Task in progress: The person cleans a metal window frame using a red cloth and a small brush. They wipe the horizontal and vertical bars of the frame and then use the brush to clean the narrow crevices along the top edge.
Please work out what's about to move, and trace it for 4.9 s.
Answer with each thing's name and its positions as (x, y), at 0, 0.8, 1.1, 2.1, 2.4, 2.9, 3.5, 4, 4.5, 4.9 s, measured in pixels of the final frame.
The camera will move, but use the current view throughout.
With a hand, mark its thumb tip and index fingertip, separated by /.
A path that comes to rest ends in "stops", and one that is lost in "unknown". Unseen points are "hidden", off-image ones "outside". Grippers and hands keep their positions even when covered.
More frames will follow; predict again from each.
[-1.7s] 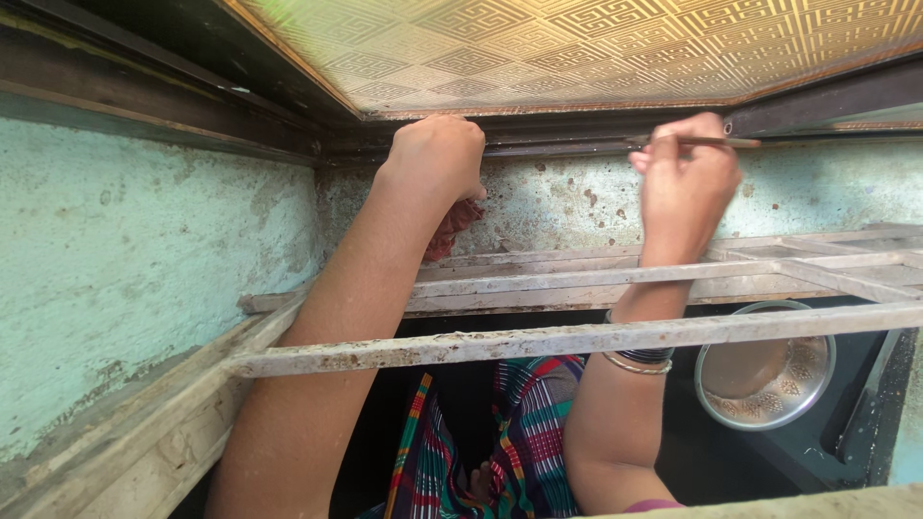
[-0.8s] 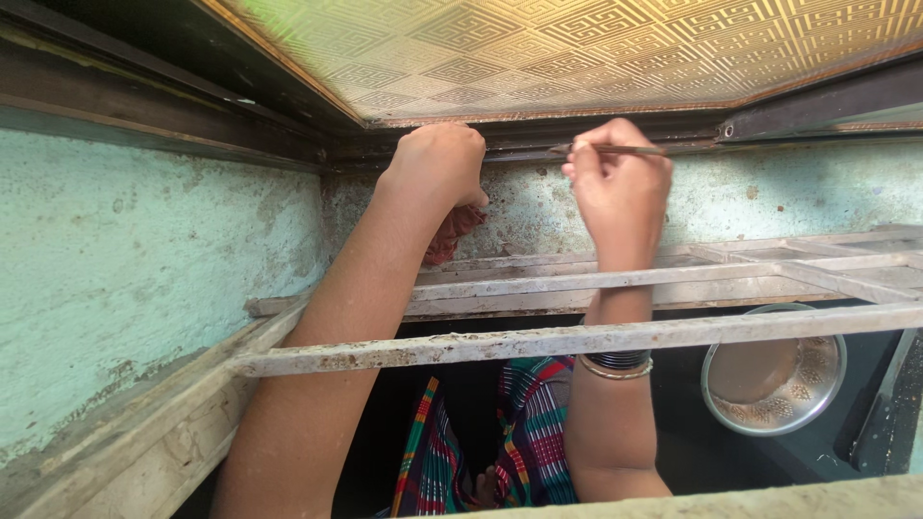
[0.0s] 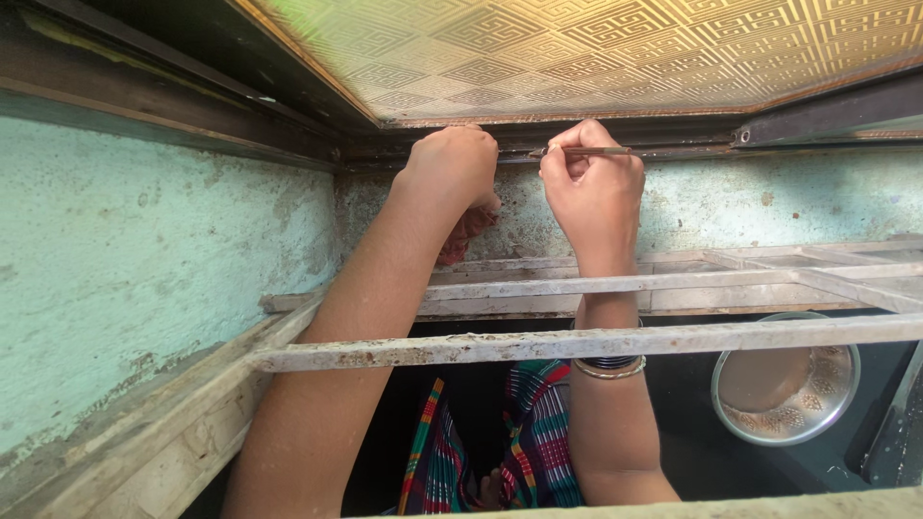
thin brown paintbrush: (586, 151) (552, 153) (562, 152) (538, 143) (568, 135) (576, 136) (604, 135) (608, 132) stops
left hand: (491, 212)/(474, 167) (474, 205)/(458, 168) (472, 201)/(461, 165) (475, 207)/(468, 163) (476, 207)/(469, 160) (484, 211)/(468, 163) (498, 197)/(496, 171) (510, 209)/(515, 188) (508, 219)/(503, 196) (510, 218)/(503, 193)
right hand: (554, 146)/(554, 149) (512, 152)/(512, 151) (524, 156)/(525, 153) (510, 147)/(516, 147) (531, 141)/(532, 139) (537, 136)/(536, 134) (569, 132)/(563, 137) (564, 143)/(563, 152) (568, 147)/(569, 154) (571, 145)/(573, 150)

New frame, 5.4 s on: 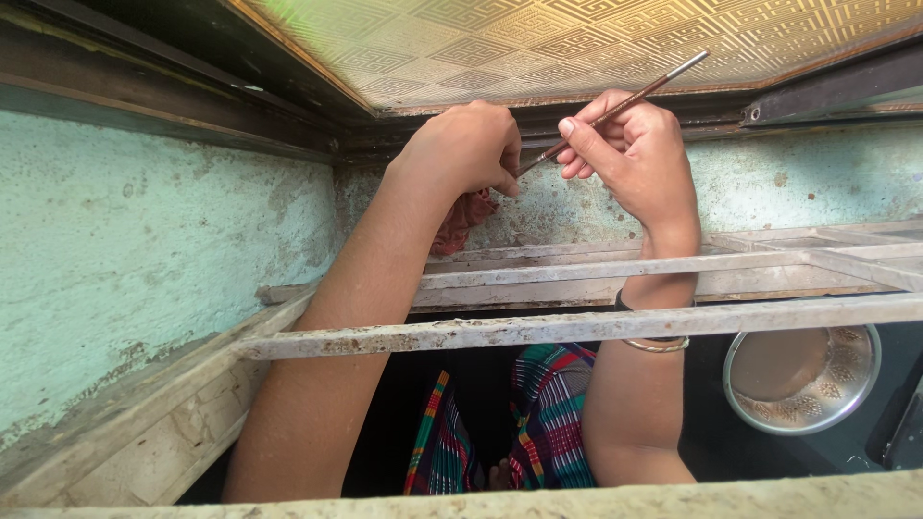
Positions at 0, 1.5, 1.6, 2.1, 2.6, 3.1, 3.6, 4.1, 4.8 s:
thin brown paintbrush: (611, 112) (622, 115) (623, 114) (620, 115) (620, 108) (608, 99) (603, 109) (520, 132) (489, 140)
left hand: (504, 198)/(504, 176) (502, 181)/(515, 174) (516, 196)/(511, 174) (499, 187)/(505, 172) (511, 184)/(514, 169) (503, 172)/(505, 163) (448, 152)/(450, 140) (425, 165)/(416, 147) (410, 173)/(400, 156)
right hand: (565, 124)/(570, 131) (557, 126)/(567, 132) (557, 124)/(570, 132) (557, 123)/(569, 134) (559, 110)/(573, 128) (549, 119)/(562, 124) (559, 112)/(560, 113) (496, 135)/(491, 127) (460, 149)/(453, 140)

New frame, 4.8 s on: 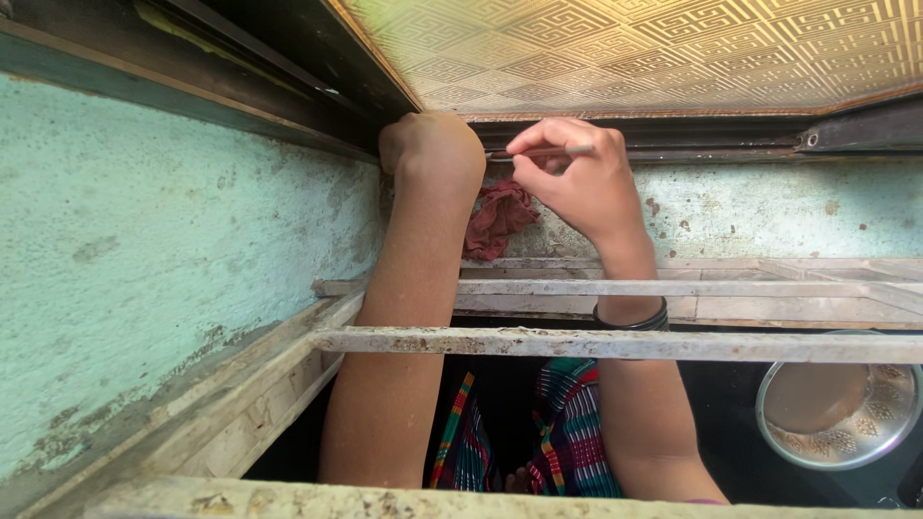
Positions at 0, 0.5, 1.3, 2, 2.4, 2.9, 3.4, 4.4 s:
thin brown paintbrush: (542, 151) (566, 139) (632, 137) (628, 130) (599, 134) (627, 131) (670, 133) (671, 130)
left hand: (456, 178)/(445, 159) (469, 162)/(464, 153) (499, 156)/(504, 151) (530, 219)/(524, 171) (532, 225)/(526, 168) (538, 225)/(533, 165) (553, 214)/(554, 161) (559, 211)/(562, 191)
right hand: (513, 158)/(506, 148) (547, 151)/(539, 138) (615, 147)/(613, 135) (608, 138)/(609, 134) (578, 138)/(584, 138) (604, 139)/(602, 132) (641, 144)/(642, 134) (603, 174)/(603, 161)

